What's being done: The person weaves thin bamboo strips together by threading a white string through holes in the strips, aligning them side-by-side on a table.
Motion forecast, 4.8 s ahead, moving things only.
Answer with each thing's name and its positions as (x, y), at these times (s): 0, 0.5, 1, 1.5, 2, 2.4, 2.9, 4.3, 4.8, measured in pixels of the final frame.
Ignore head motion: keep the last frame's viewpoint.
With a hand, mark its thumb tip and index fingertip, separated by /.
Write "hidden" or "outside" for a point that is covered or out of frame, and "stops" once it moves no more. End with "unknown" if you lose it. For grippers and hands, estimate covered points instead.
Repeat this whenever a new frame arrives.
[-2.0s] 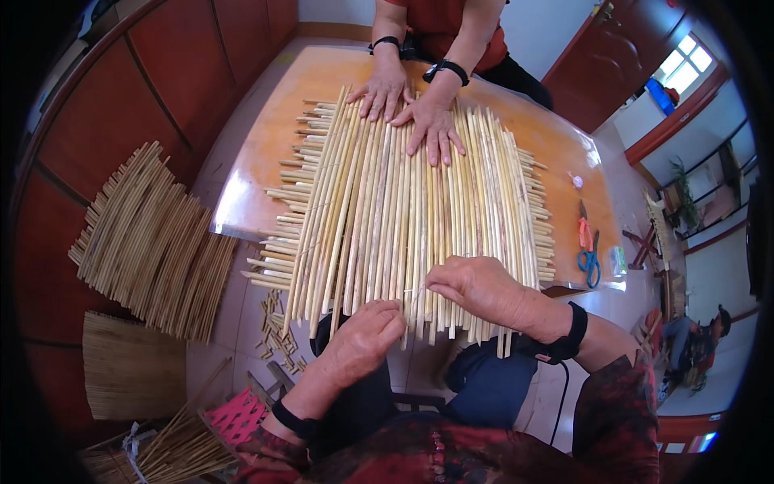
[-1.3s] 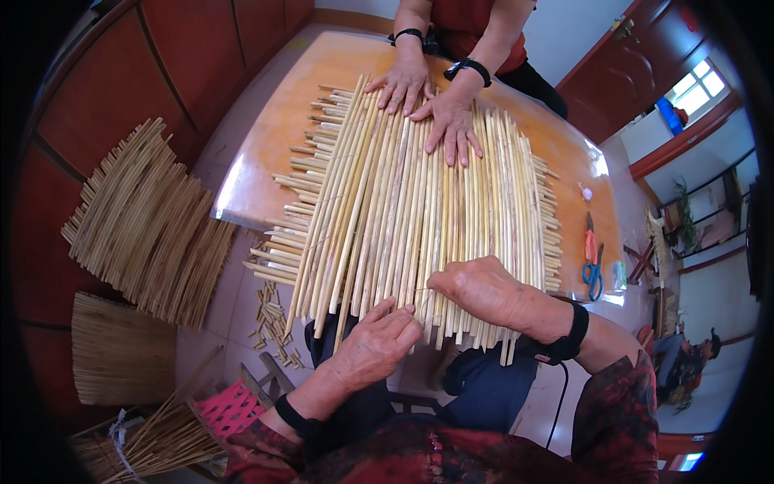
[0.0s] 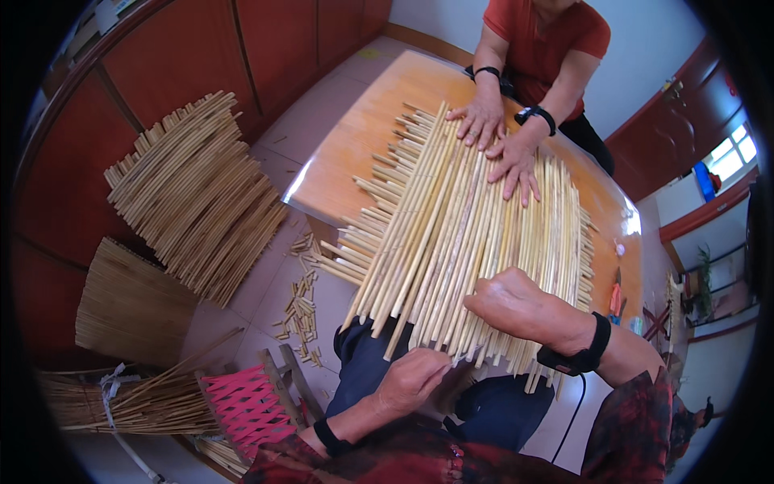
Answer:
white string with needle: (460, 324) (467, 301) (466, 310) hidden hidden hidden hidden (483, 329) (555, 231)
left hand: (445, 373)/(452, 363) (458, 303)/(460, 303) (448, 365)/(446, 352) (450, 345)/(451, 328) (452, 348)/(456, 336) (452, 349)/(453, 331) (453, 342)/(454, 339) (440, 333)/(457, 341) (457, 392)/(454, 379)
right hand: (490, 316)/(487, 309) (489, 309)/(488, 306) (485, 315)/(485, 312) (489, 318)/(491, 313) (487, 321)/(489, 316) (480, 321)/(482, 314) (473, 316)/(477, 311) (496, 330)/(493, 299) (577, 212)/(563, 201)

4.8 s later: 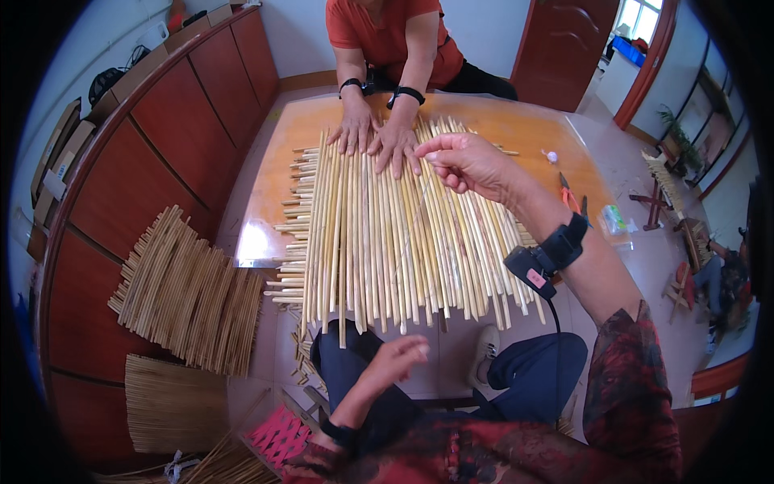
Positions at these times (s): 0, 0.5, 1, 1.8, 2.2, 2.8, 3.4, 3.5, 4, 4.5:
white string with needle: (417, 181) (383, 189) (419, 213) (386, 236) (397, 242) (389, 299) (372, 328) (367, 334) (420, 352) (456, 362)
left hand: (432, 358)/(431, 348) (412, 286)/(411, 288) (407, 278)/(401, 281) (401, 292)/(398, 290) (399, 295)/(397, 294) (397, 297)/(397, 299) (366, 281)/(374, 286) (363, 282)/(371, 286) (405, 355)/(411, 364) (390, 345)/(395, 326)
right hand: (423, 155)/(412, 155) (380, 130)/(370, 132) (422, 367)/(423, 364) (424, 370)/(414, 359) (463, 385)/(459, 376) (448, 342)/(446, 331) (444, 374)/(442, 369) (453, 387)/(451, 386) (473, 378)/(469, 376) (474, 361)/(475, 357)

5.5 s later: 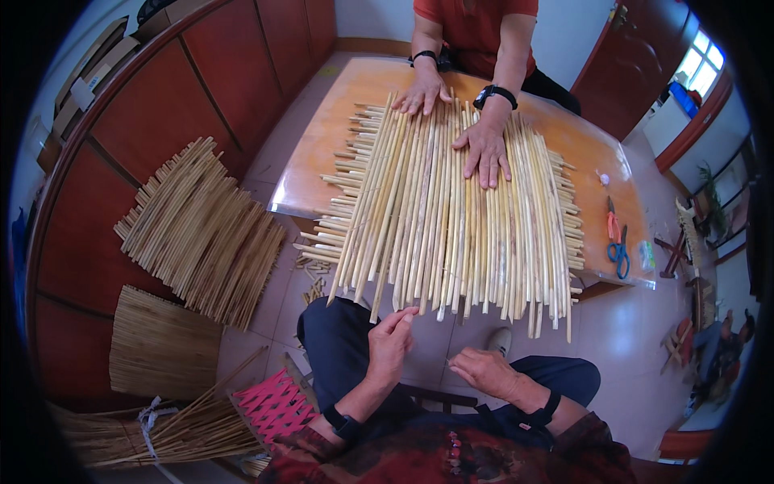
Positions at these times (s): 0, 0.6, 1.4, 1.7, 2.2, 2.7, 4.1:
white string with needle: (438, 357) (435, 375) (441, 367) (432, 358) (417, 315) (416, 323) (423, 331)
left hand: (410, 318)/(417, 310) (405, 306)/(409, 302) (396, 318)/(405, 314) (391, 322)/(398, 318) (401, 327)/(407, 322) (392, 323)/(399, 317) (393, 324)/(400, 316)
right hand: (454, 373)/(456, 367) (447, 385)/(448, 378) (450, 366)/(451, 360) (447, 359)/(446, 352) (447, 367)/(447, 360) (440, 349)/(438, 342) (446, 332)/(441, 326)

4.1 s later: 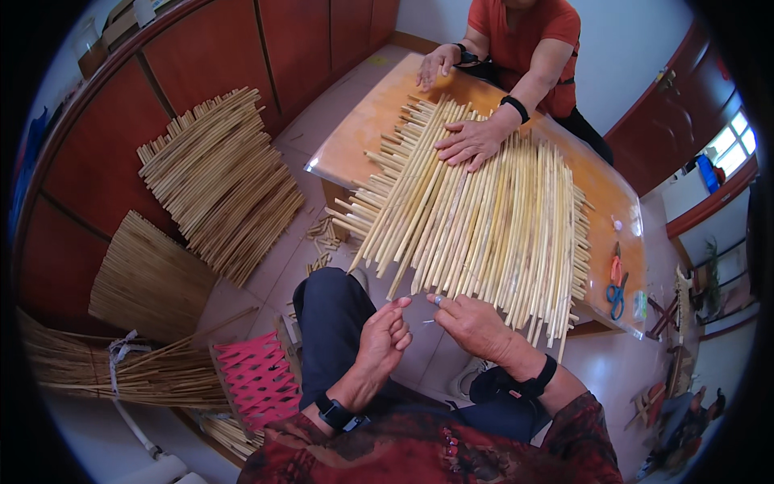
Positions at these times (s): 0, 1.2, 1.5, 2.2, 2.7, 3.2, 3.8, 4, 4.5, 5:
white string with needle: (427, 321) (438, 332) (432, 297) (422, 314) (427, 312) (411, 309) (440, 314) (428, 320) (537, 220) (582, 101)
left hand: (401, 308)/(409, 302) (415, 309)/(424, 303) (410, 312)/(421, 293) (395, 309)/(409, 291) (393, 300)/(406, 289) (385, 302)/(395, 294) (403, 240)/(398, 241) (386, 264)/(382, 268) (423, 219)/(428, 224) (405, 278)/(407, 249)
right hand: (448, 327)/(446, 319) (454, 316)/(452, 312) (445, 296)/(448, 290) (433, 326)/(431, 321) (443, 324)/(443, 321) (417, 335)/(421, 330) (475, 336)/(466, 333) (459, 355)/(451, 356) (606, 168)/(594, 172) (620, 8)/outside

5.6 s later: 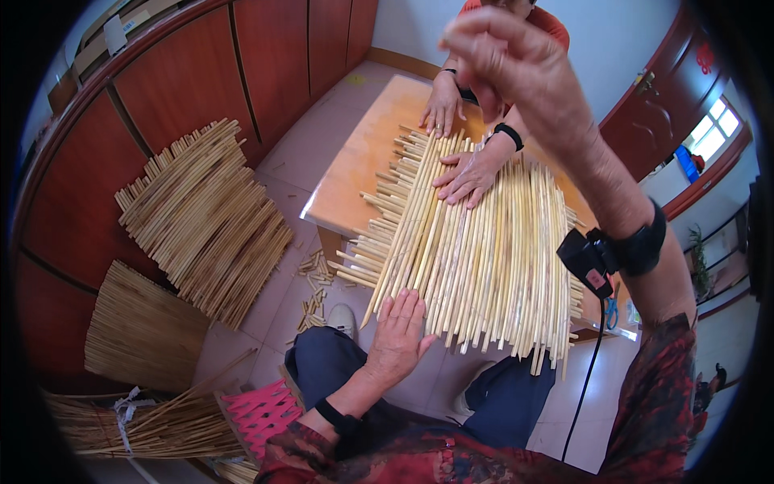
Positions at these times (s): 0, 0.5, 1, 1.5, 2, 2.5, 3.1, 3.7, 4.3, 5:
white string with needle: (445, 163) (425, 254) (429, 258) stops
left hand: (429, 340)/(421, 304) (422, 347)/(417, 318) (426, 347)/(419, 319) (426, 348)/(419, 320) (426, 349)/(419, 320) (427, 348)/(418, 319) (352, 282)/(354, 273) (390, 298)/(390, 282) stops
right hand: (463, 49)/(443, 43) (435, 292)/(436, 288) (441, 292)/(437, 287) (440, 285)/(430, 281) (449, 287)/(435, 286) (449, 288)/(435, 288) (444, 286)/(440, 285) (451, 287)/(450, 284) stops

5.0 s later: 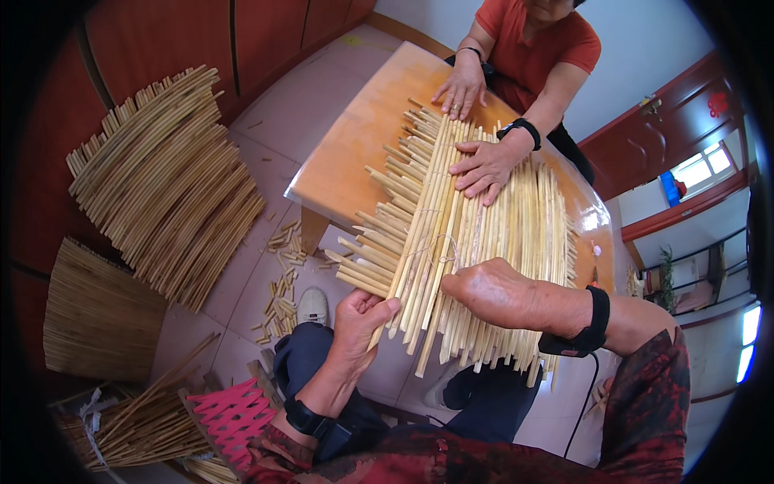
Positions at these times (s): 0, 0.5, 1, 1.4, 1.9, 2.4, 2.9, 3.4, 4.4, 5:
layered mat of bamboo strips: (463, 240) (465, 238) (475, 232) (476, 236) (478, 238) (481, 233) (503, 263) (493, 251) (495, 262) (500, 267)
white string with needle: (444, 252) (449, 250) (452, 252) (450, 256) (450, 259) (456, 264) (474, 315) (459, 311) (455, 349) (436, 334)
left hand: (396, 302)/(395, 284) (397, 301)/(397, 280) (397, 303)/(396, 282) (395, 304)/(392, 282) (397, 304)/(395, 285) (397, 307)/(395, 289) (415, 342)/(411, 343) (405, 348)/(396, 332) (402, 359)/(398, 345) (410, 365)/(414, 351)
right hand: (465, 298)/(462, 294) (451, 299)/(448, 286) (445, 302)/(445, 292) (437, 299)/(428, 262) (436, 305)/(430, 264) (444, 307)/(433, 273) (421, 368)/(424, 359) (432, 388)/(430, 380) (456, 376)/(451, 365) (448, 368)/(456, 349)

